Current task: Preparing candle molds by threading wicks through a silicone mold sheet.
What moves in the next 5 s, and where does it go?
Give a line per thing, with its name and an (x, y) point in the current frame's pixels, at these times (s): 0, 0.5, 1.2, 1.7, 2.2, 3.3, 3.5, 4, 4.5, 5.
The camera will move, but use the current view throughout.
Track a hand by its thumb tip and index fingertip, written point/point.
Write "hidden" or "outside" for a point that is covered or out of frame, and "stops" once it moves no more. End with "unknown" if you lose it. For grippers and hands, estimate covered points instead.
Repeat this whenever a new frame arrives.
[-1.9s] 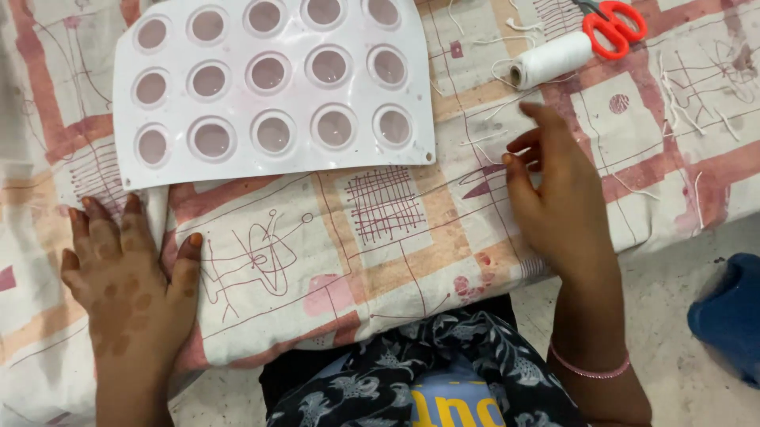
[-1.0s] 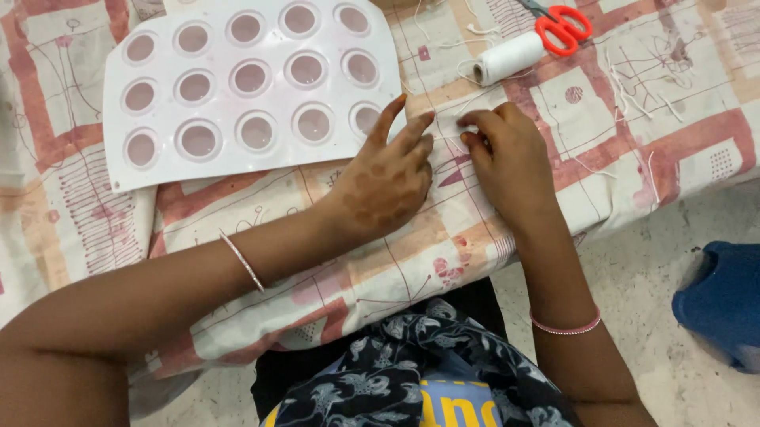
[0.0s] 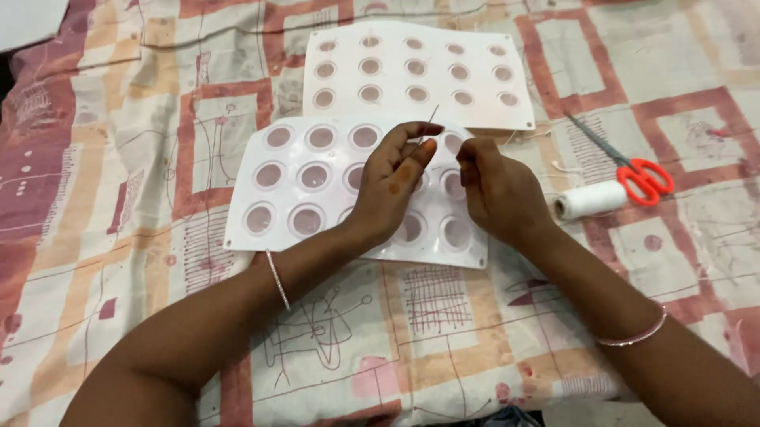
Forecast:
thin metal needle: (429, 122) (435, 152) (427, 148) (430, 147) (424, 145) (450, 154) (453, 156) (442, 170) stops
left hand: (428, 145)/(438, 132) (443, 176)/(445, 146) (431, 164)/(425, 169) (425, 164)/(426, 171) (427, 162)/(421, 173) (432, 167)/(434, 161) (436, 175)/(440, 163) (442, 187)/(441, 172) (443, 192)/(442, 180) (441, 193)/(442, 180)
right hand: (469, 159)/(471, 145) (467, 160)/(472, 149) (460, 159)/(471, 137) (441, 169)/(437, 151) (436, 170)/(439, 163) (454, 162)/(460, 157) (461, 163)/(468, 156) (457, 169)/(463, 166) (448, 176)/(456, 170) (448, 176)/(454, 170)

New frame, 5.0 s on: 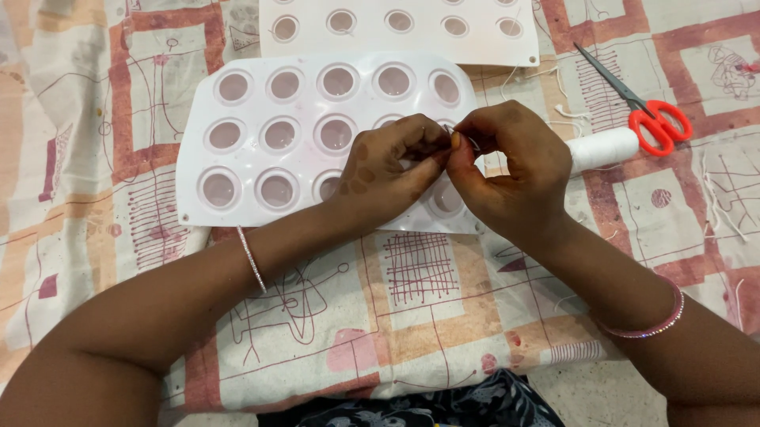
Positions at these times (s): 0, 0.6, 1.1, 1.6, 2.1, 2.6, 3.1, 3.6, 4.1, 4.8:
thin metal needle: (449, 129) (450, 128) (451, 128) (452, 129) (441, 97) (450, 109) (422, 94) (421, 88) (422, 86) (454, 144)
short white wick thread: (468, 140) (470, 141) (471, 141) (471, 141) (448, 119) (445, 125) (463, 101) (446, 113) (450, 112) (461, 125)
left hand: (447, 156)/(448, 139) (450, 157)/(448, 142) (449, 157)/(445, 144) (451, 157)/(445, 145) (424, 132)/(435, 112) (451, 144)/(454, 119) (444, 124)/(437, 123) (435, 115)/(435, 121) (407, 102)/(424, 113) (443, 137)/(455, 123)
right hand: (456, 136)/(466, 129) (457, 136)/(467, 127) (457, 136)/(466, 126) (456, 134)/(465, 124) (475, 107)/(466, 98) (478, 106)/(465, 97) (483, 94)/(478, 84) (446, 124)/(445, 106) (454, 121)/(457, 110) (469, 122)/(477, 122)

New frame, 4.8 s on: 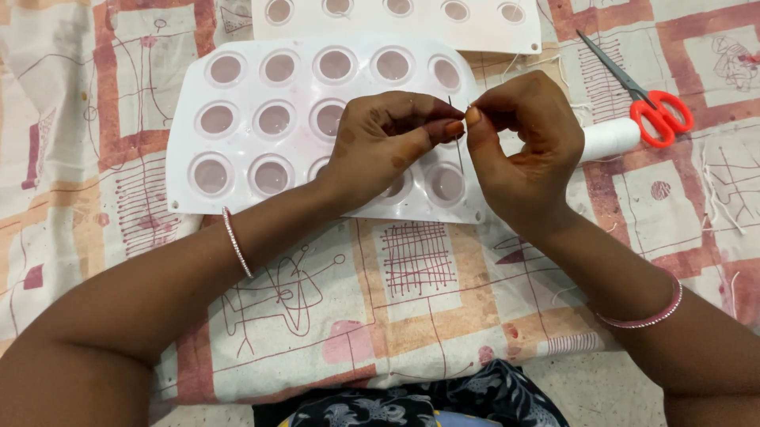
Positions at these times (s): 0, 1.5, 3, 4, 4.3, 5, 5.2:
thin metal needle: (456, 134) (461, 139) (404, 83) (400, 89) hidden hidden hidden
short white wick thread: (465, 114) (463, 119) hidden (461, 117) (461, 112) (449, 124) (448, 123)
left hand: (446, 126)/(458, 112) (449, 137)/(460, 121) (438, 108)/(437, 105) (405, 99)/(432, 118) (416, 109)/(444, 108) (442, 148)/(460, 113) (442, 147)/(461, 110)
right hand: (473, 111)/(482, 111) (472, 117)/(478, 121) (454, 115)/(469, 80) (479, 103)/(483, 97) (479, 109)/(484, 102) (456, 126)/(469, 111) (455, 124)/(468, 111)

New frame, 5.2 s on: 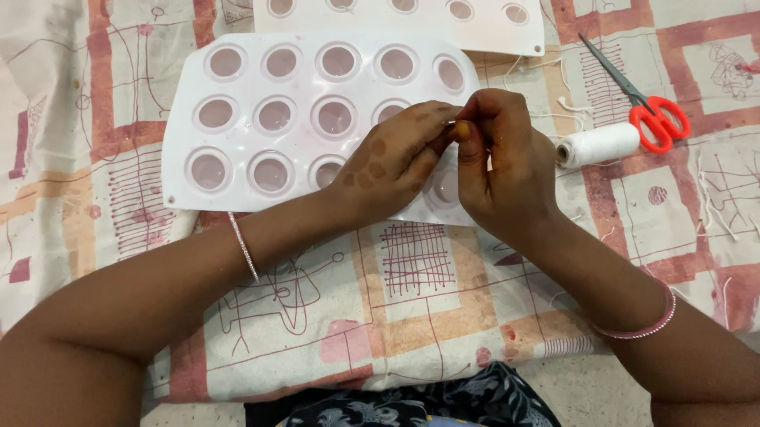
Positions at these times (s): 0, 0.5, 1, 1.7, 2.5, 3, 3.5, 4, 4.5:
thin metal needle: hidden hidden hidden hidden hidden (431, 150) (447, 123) (451, 119) (454, 120)
short white wick thread: (451, 122) (451, 123) (452, 124) (459, 111) (475, 124) (466, 116) (444, 144) (444, 150) (445, 153)
left hand: (444, 147)/(464, 109) (440, 148)/(463, 110) (439, 150)/(461, 110) (448, 128)/(456, 96) (437, 114)/(436, 115) (435, 151)/(452, 110) (436, 154)/(454, 124) (434, 159)/(458, 130) (438, 161)/(458, 133)
right hand: (459, 124)/(472, 111) (458, 128)/(471, 108) (458, 127)/(470, 108) (467, 114)/(469, 104) (455, 121)/(455, 105) (470, 120)/(477, 108) (449, 147)/(457, 126) (438, 167)/(448, 143) (442, 169)/(451, 147)

